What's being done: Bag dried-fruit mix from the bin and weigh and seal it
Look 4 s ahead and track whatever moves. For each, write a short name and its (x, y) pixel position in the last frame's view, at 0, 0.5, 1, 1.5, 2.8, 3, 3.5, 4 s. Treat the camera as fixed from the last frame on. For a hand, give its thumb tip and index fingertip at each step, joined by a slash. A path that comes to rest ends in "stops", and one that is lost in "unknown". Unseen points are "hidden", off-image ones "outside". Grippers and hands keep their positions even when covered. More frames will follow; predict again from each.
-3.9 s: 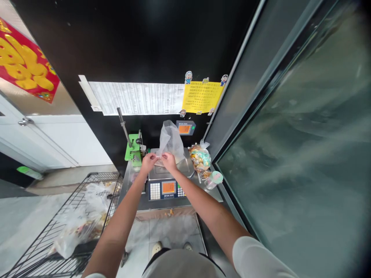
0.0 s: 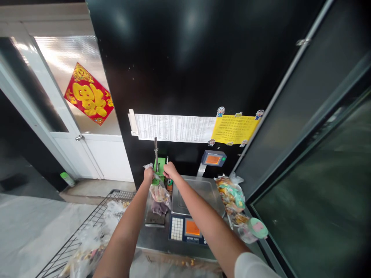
clear plastic bag of dried-fruit mix: (158, 188) (161, 189) (164, 190) (168, 192) (122, 239) (101, 246) (82, 272) (102, 235)

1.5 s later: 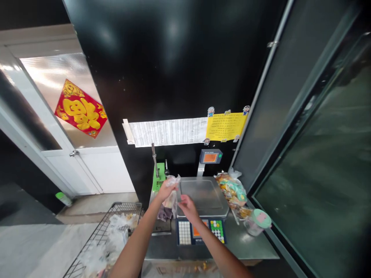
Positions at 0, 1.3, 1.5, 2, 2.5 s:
clear plastic bag of dried-fruit mix: (170, 196) (130, 252) (108, 264) outside (108, 253)
left hand: (179, 182)/(176, 183) (120, 257)/(120, 263) (103, 276)/outside outside outside
right hand: (178, 202)/(180, 198) (137, 238)/(136, 237) (122, 249)/(119, 249) outside (183, 245)/(184, 249)

